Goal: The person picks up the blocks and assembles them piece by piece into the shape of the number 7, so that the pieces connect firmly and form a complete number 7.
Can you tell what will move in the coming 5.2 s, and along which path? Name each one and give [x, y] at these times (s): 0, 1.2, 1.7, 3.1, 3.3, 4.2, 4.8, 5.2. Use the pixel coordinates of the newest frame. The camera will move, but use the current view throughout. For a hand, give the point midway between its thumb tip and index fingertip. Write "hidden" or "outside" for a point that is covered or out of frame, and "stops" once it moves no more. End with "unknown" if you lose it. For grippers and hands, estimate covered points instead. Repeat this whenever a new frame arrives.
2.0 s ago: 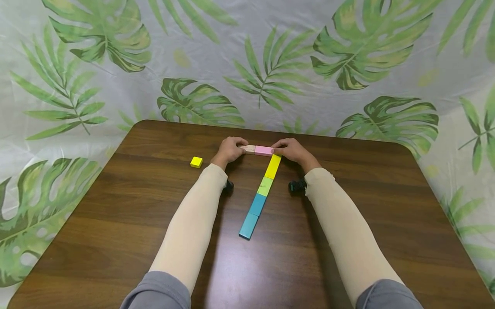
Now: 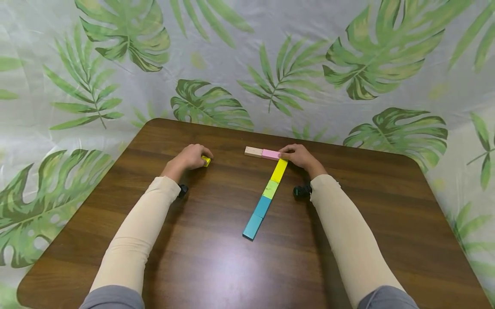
small yellow square block: [206, 160] [208, 159] [209, 158] [228, 149] [232, 149] [241, 149] stops
left hand: [213, 160] [215, 158] [216, 157] [233, 147] [237, 147] [245, 148] stops

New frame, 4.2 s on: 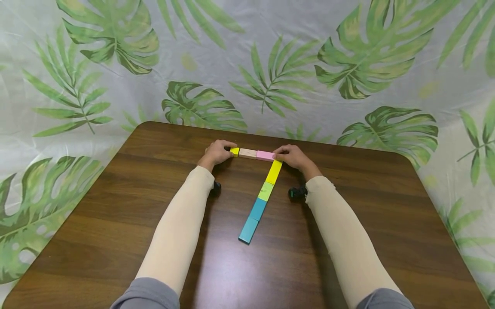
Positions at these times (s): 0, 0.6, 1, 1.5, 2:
left hand: [239, 149] [239, 149] [240, 149] [235, 147] [214, 155]
right hand: [276, 155] [276, 155] [276, 155] [276, 155] [290, 152]

